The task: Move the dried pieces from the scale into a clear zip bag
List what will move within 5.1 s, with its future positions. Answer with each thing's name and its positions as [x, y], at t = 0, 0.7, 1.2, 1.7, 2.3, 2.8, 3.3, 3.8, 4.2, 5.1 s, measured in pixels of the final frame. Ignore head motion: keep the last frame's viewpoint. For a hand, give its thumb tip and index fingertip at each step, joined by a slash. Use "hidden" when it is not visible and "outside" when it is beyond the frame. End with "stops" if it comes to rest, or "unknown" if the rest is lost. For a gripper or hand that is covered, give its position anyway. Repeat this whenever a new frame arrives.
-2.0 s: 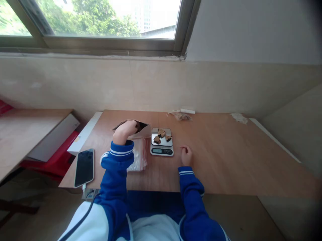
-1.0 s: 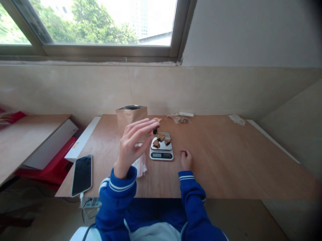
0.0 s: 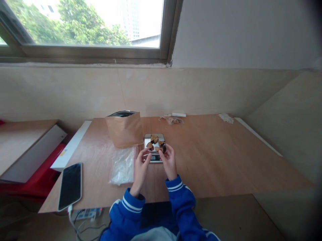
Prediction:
clear zip bag: hidden hidden hidden hidden [126, 166] [130, 161] [139, 161] [137, 157] [136, 155] [138, 157]
long dried brown piece: [160, 148] [158, 147] [158, 147] [158, 147] [158, 147] [158, 147] [158, 147] [158, 147] [160, 146] [139, 158]
left hand: [152, 154]/[150, 149] [126, 159]/[126, 167] [117, 170]/[125, 180] [118, 175]/[128, 183] [135, 166]/[132, 164] [136, 160]/[138, 160] [136, 158]/[138, 160] [134, 148]/[132, 154] [131, 148]/[130, 154] [130, 152]/[131, 155]
right hand: [160, 151]/[165, 146] [174, 155]/[175, 160] [173, 161]/[178, 168] [172, 161]/[176, 168] [172, 162]/[175, 168] [141, 162]/[141, 165] [151, 155]/[150, 160] [159, 148]/[161, 146] [159, 146]/[160, 148] [159, 147]/[157, 142]

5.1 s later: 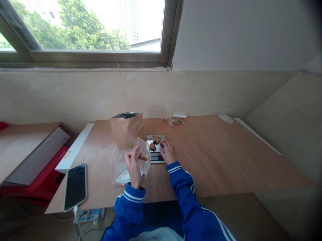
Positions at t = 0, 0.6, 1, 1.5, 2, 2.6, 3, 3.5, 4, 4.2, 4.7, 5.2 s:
clear zip bag: [142, 157] [145, 159] [141, 158] [142, 158] [142, 159] [144, 159] [146, 158] [140, 158] [147, 153] [152, 161] [154, 165] [155, 161]
dried brown piece: [163, 145] [158, 142] [143, 157] hidden hidden hidden hidden hidden hidden hidden hidden hidden
rounded dried brown piece: [153, 147] [153, 147] [153, 146] [160, 140] [142, 154] [144, 155] hidden hidden hidden hidden hidden hidden
dried brown piece: [156, 140] [156, 140] [156, 140] [156, 140] [156, 140] [158, 142] [153, 150] hidden hidden hidden hidden hidden
left hand: [134, 152]/[135, 155] [138, 152]/[139, 155] [134, 152]/[134, 155] [134, 152]/[133, 156] [134, 153]/[134, 156] [136, 153]/[135, 157] [137, 154]/[137, 157] [130, 158]/[131, 159] unknown
right hand: [162, 148]/[160, 143] [158, 141]/[159, 137] [154, 147]/[152, 144] [158, 142]/[162, 136] [158, 142]/[157, 139] [162, 138]/[162, 136] [156, 141]/[155, 141] [149, 162]/[151, 146] [159, 155]/[158, 153] [165, 154]/[161, 153] [169, 152]/[163, 153] [171, 153]/[163, 156]

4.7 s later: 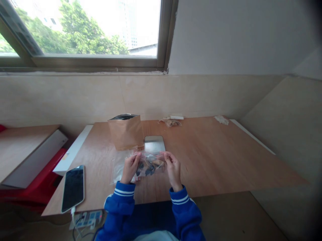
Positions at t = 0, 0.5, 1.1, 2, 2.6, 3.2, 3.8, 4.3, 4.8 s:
clear zip bag: [151, 165] [152, 161] [154, 165] [158, 164] [159, 162] [159, 164] [155, 165] [155, 168] [153, 168]
left hand: [141, 154]/[142, 162] [138, 152]/[143, 152] [141, 155]/[141, 156] [141, 157]/[141, 157] [145, 156]/[145, 154] [145, 156]/[145, 156] [145, 159]/[145, 157] [145, 160]/[145, 159] [145, 162]/[146, 162]
right hand: [166, 152]/[160, 153] [168, 152]/[160, 156] [174, 154]/[166, 158] [176, 156]/[174, 155] [173, 155]/[171, 153] [174, 155]/[172, 155] [166, 159]/[163, 158] [168, 160]/[166, 159] [161, 162]/[159, 161]

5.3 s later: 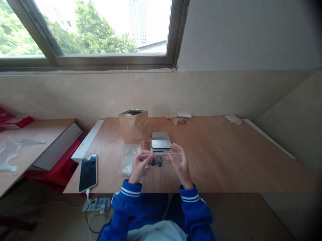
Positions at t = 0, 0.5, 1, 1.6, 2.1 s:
left hand: [153, 155]/[153, 156] [157, 156]/[157, 157] [158, 156]/[156, 157] [152, 151]/[151, 154] [151, 149]/[151, 153]
right hand: [170, 154]/[170, 147] [161, 152]/[159, 158] [159, 154]/[158, 157] [162, 152]/[159, 156] [166, 152]/[163, 155]

